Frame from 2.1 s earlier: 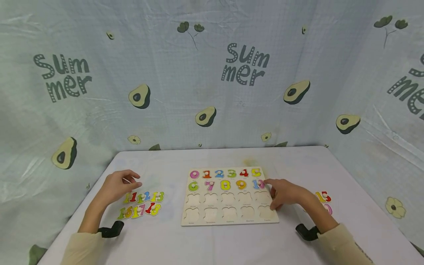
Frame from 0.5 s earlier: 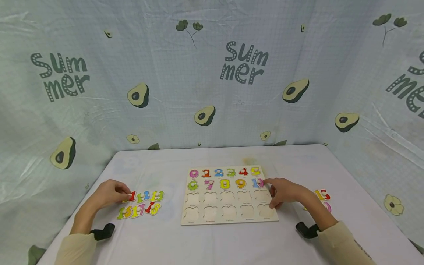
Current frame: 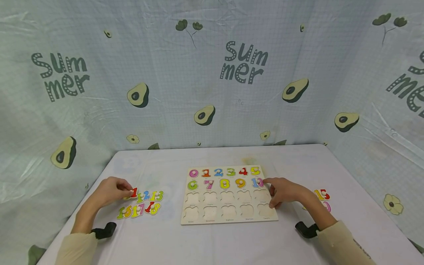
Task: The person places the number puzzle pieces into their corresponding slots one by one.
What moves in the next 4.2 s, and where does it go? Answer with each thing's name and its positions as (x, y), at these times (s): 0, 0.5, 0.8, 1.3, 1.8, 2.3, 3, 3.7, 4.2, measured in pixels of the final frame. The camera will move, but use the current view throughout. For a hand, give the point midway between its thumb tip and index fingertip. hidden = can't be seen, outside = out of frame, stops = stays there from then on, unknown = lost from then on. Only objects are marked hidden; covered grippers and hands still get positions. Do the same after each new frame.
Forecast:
yellow and red number 11 puzzle piece: (131, 194) (140, 188) (145, 186) (159, 188) (169, 191) (181, 193) (193, 195) stops
left hand: (129, 193) (138, 189) (143, 187) (157, 189) (167, 191) (179, 193) (190, 194) (192, 197) (191, 198)

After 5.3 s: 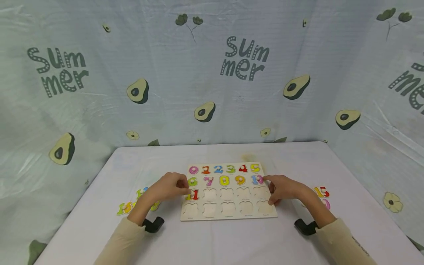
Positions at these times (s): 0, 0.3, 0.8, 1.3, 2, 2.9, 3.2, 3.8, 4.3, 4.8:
green and blue number 12 puzzle piece: (142, 193) (142, 193) (142, 193) (142, 193) (144, 192) (143, 192) (143, 191) (150, 186) (165, 185) (178, 182)
left hand: (185, 192) (167, 181) (148, 183) (145, 190) (142, 193) (140, 192) (141, 190) (148, 187) (162, 185) (175, 183)

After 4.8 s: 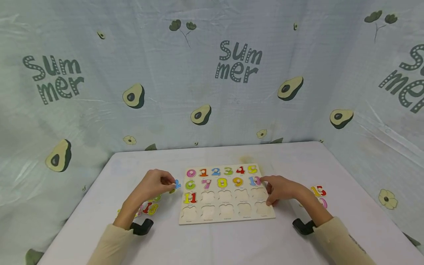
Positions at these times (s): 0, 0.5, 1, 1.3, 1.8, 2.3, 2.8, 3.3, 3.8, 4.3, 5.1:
green and blue number 12 puzzle piece: (175, 185) (190, 187) (201, 188) (206, 192) (208, 195) stops
left hand: (173, 186) (188, 188) (199, 190) (204, 193) (207, 196) (208, 197) (208, 197) (208, 195) (187, 187) (161, 185) (151, 192)

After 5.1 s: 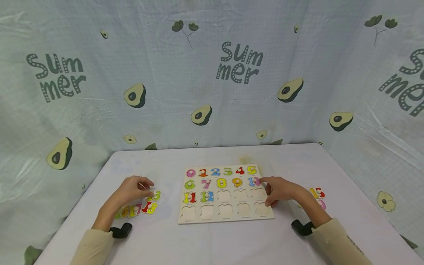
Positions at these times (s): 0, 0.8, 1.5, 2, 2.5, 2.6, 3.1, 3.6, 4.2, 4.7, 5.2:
yellow and green number 13 puzzle piece: (154, 196) (154, 195) (154, 195) (156, 194) (158, 193) (159, 192) (165, 191) (170, 190) (188, 186) (204, 183) (218, 185)
left hand: (151, 192) (151, 196) (153, 196) (153, 195) (156, 193) (157, 193) (162, 192) (167, 191) (184, 187) (201, 184) (214, 187)

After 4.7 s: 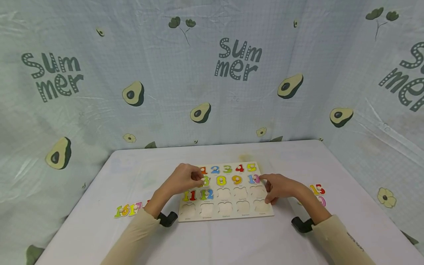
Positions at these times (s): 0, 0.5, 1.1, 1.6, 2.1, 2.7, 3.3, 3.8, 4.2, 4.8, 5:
yellow and green number 13 puzzle piece: (203, 181) (218, 183) (223, 192) stops
left hand: (200, 182) (214, 185) (220, 192) (221, 193) (221, 194) (208, 185) (183, 186) (183, 193) stops
right hand: (259, 190) (259, 190) (259, 190) (259, 190) (259, 191) (258, 191) (259, 191) (263, 185) (282, 182) (295, 187) (295, 188)

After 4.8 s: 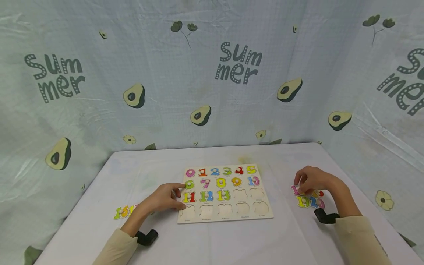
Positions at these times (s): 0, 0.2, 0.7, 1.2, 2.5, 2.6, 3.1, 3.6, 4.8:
pink number 14 puzzle piece: (298, 190) (298, 190) (298, 190) (297, 188) (282, 180) (279, 179) (268, 181) (256, 185) (240, 194)
right hand: (294, 189) (294, 190) (294, 192) (294, 189) (276, 181) (274, 180) (263, 182) (252, 185) (238, 194)

